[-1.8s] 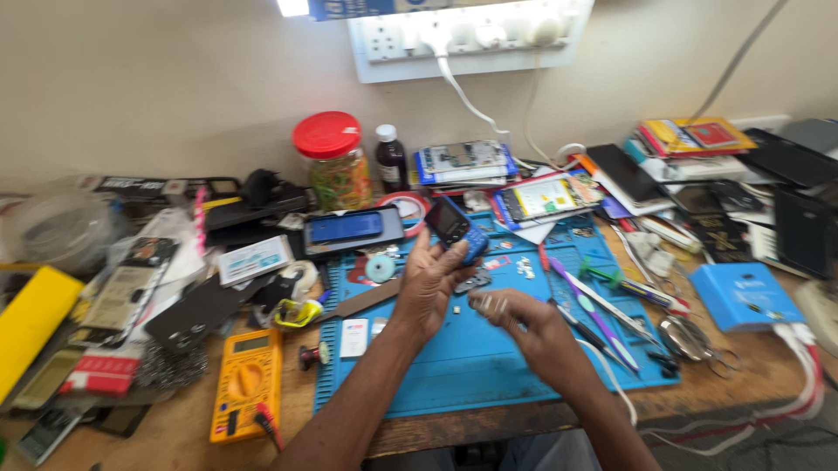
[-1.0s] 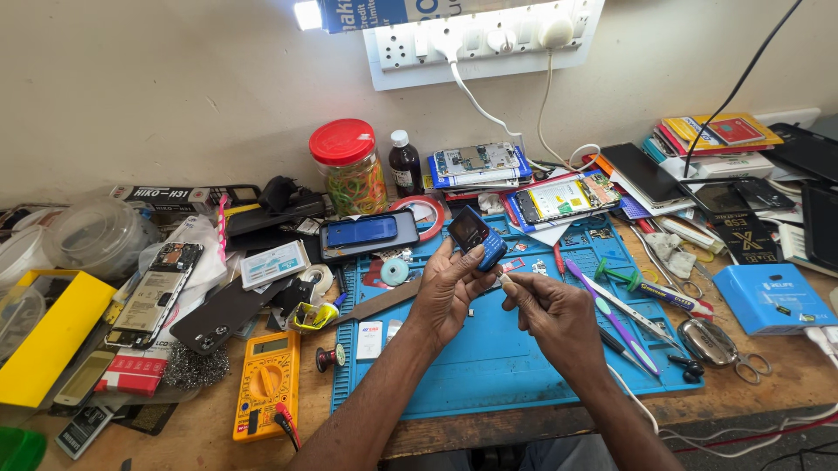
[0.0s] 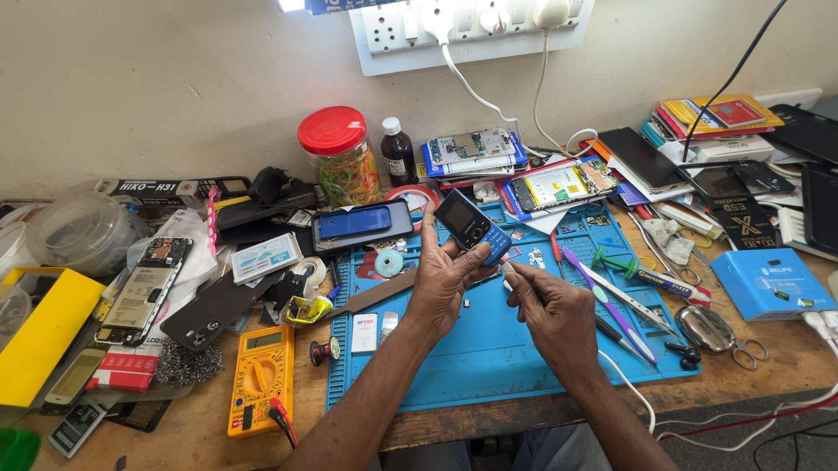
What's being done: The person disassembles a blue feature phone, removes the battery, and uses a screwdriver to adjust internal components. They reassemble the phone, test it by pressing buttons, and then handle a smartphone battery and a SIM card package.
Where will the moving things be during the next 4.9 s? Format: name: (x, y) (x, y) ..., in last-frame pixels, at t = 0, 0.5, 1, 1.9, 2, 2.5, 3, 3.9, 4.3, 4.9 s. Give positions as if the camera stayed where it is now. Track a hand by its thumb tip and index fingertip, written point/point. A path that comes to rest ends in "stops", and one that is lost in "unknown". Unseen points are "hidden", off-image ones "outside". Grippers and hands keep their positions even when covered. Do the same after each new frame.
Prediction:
blue feature phone: (471, 228) (473, 227) (482, 231) (480, 202) (479, 205) (484, 217) (484, 218) (454, 210) (357, 192) (435, 229)
white multi-head charging cable: (509, 277) (511, 280) (513, 287) (497, 306) (492, 309) (490, 316) (489, 317) (493, 314) (504, 368) outside
left hand: (484, 248)/(427, 205) (495, 255)/(429, 194) (505, 262)/(444, 193) (469, 232)/(473, 209) (469, 231)/(473, 211) (470, 244)/(474, 225) (471, 247)/(475, 229) (449, 225)/(444, 211) (357, 197)/(360, 193) (426, 212)/(450, 196)
right hand: (508, 277)/(507, 262) (507, 280)/(505, 271) (511, 283)/(507, 281) (497, 236)/(486, 218) (493, 236)/(482, 218) (504, 237)/(486, 233) (505, 241)/(489, 241) (465, 262)/(459, 275) (496, 327)/(496, 349) (656, 360)/(667, 318)

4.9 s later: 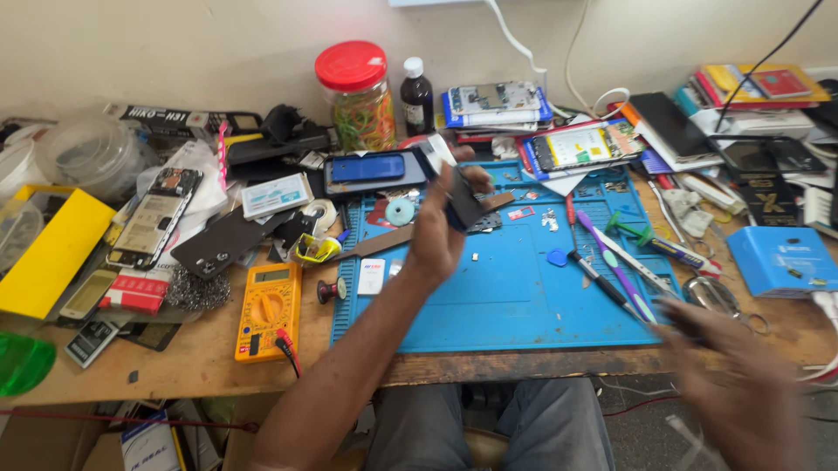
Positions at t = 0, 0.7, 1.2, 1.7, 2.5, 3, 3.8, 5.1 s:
blue feature phone: (449, 182) (480, 280) (474, 281) (503, 288) (495, 299) stops
black phone battery: hidden (486, 297) (490, 305) (578, 314) (561, 320) (559, 302) stops
rusty flat metal file: (397, 238) (397, 238) (397, 238) (397, 238) (445, 219) (453, 192) (381, 227) (325, 243)
red precision screwdriver: (571, 212) (571, 212) (571, 212) (571, 212) (571, 212) (571, 212) (571, 212) (592, 207)
left hand: (441, 163)/(467, 151) (442, 248)/(504, 249) (436, 242)/(498, 239) (495, 282)/(507, 263) (422, 231)/(427, 211) (425, 218)/(430, 203) (337, 250)/(348, 236) (430, 207)/(446, 208)
right hand: (657, 328)/(674, 287) (512, 292)/(498, 252) (521, 306)/(512, 267) (532, 302)/(536, 266) (504, 286)/(492, 277) (553, 255)/(547, 238) (503, 240)/(482, 231) (583, 194)/(592, 214)

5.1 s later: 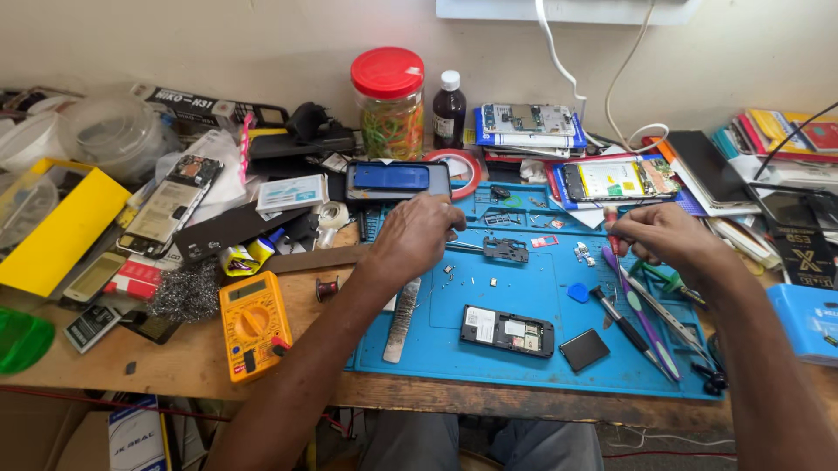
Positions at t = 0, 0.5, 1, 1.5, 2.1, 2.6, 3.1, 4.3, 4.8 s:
red precision screwdriver: (614, 239) (511, 196) (501, 203) (572, 276) (590, 294) (519, 279) (520, 280) (480, 289) (483, 285)
left hand: (449, 222)/(464, 224) (464, 364)/(468, 295) (471, 358)/(469, 298) (472, 356)/(478, 301) (468, 357)/(467, 293) (470, 354)/(462, 281) (472, 356)/(466, 294) (477, 348)/(466, 282) (474, 348)/(464, 281)
right hand: (605, 225)/(612, 245) (502, 208)/(517, 160) (492, 217)/(504, 171) (560, 283)/(593, 233) (576, 296)/(614, 249) (509, 288)/(528, 242) (509, 291)/(529, 244) (478, 295)/(455, 248) (481, 292)/(471, 246)

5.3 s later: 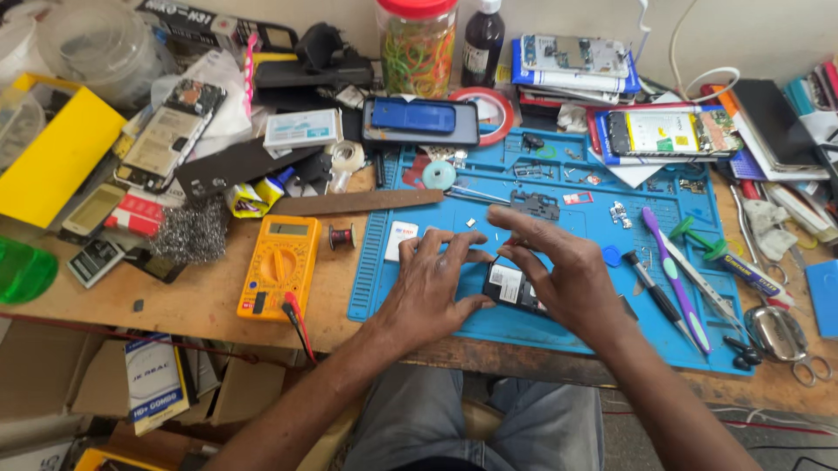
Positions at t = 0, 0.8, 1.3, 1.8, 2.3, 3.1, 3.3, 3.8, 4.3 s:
blue feature phone: (519, 289) (511, 285) (529, 284) (532, 285) (529, 283) (520, 280) (520, 281) (500, 282) (496, 285)
red precision screwdriver: (509, 243) (498, 246) (545, 165) (527, 154) (553, 227) (543, 262) (543, 263) hidden hidden
left hand: (488, 308)/(484, 237) (487, 304)/(479, 239) (489, 302)/(478, 238) (489, 306)/(479, 241) (480, 300)/(482, 246) (481, 301)/(487, 262) (481, 300)/(488, 261) (482, 299)/(488, 254) (482, 300)/(489, 263)
right hand: (502, 250)/(499, 205) (495, 253)/(489, 211) (547, 170)/(567, 121) (522, 161)/(533, 116) (549, 230)/(576, 181) (536, 266)/(558, 220) (536, 271)/(558, 223) (496, 289)/(490, 243) (489, 289)/(479, 250)

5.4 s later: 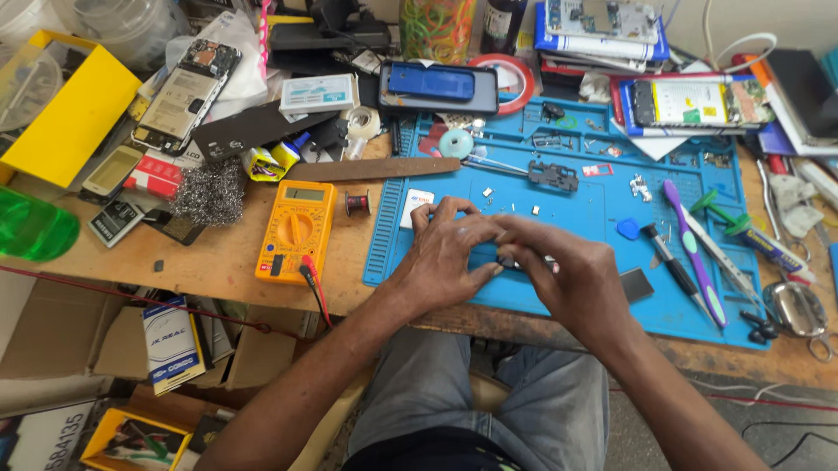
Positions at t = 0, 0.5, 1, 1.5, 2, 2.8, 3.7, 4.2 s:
red precision screwdriver: hidden (576, 180) (563, 124) (572, 129) (635, 227) (625, 231) (619, 236) (592, 236)
left hand: (495, 273)/(503, 232) (490, 268)/(497, 233) (487, 275)/(489, 233) (483, 270)/(490, 228) (505, 275)/(517, 227) (500, 276)/(511, 228) (536, 286)/(555, 234) (538, 283)/(555, 242)
right hand: (504, 259)/(496, 218) (568, 181)/(584, 168) (557, 128)/(576, 80) (571, 126)/(596, 75) (629, 225)/(671, 182) (616, 230)/(654, 187) (605, 239)/(649, 197) (583, 237)/(611, 188)

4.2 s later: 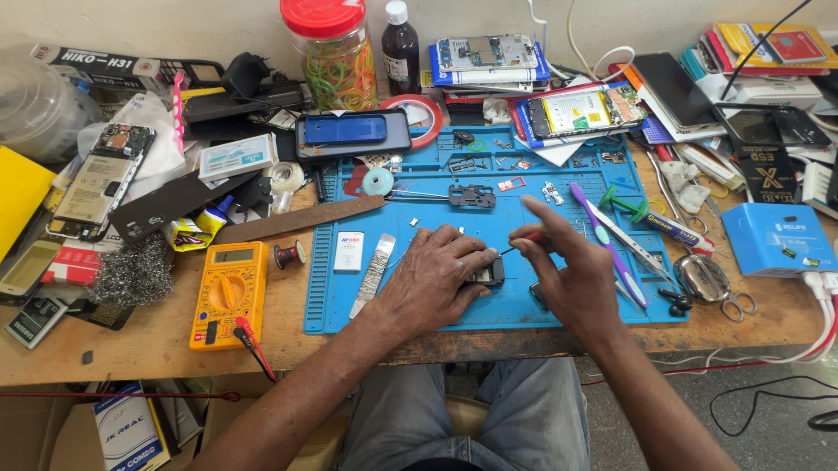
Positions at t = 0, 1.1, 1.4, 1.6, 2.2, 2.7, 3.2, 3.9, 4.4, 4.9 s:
red precision screwdriver: (522, 245) (505, 247) (505, 248) (507, 247) (516, 238) (479, 155) (511, 148) (559, 249) (560, 256) (559, 257)
left hand: (487, 297)/(495, 255) (477, 295)/(490, 256) (476, 294)/(489, 257) (475, 293)/(488, 256) (481, 287)/(495, 254) (490, 290)/(496, 256) (487, 291)/(496, 255) (481, 296)/(492, 257) (481, 296)/(499, 275) (482, 291)/(500, 278)
right hand: (516, 247)/(528, 198) (501, 245)/(488, 204) (500, 237)/(507, 189) (512, 236)/(520, 193) (532, 218)/(529, 188) (477, 150)/(480, 109) (514, 142)/(527, 98) (561, 242)/(580, 206) (560, 251)/(581, 212) (557, 251)/(581, 214)

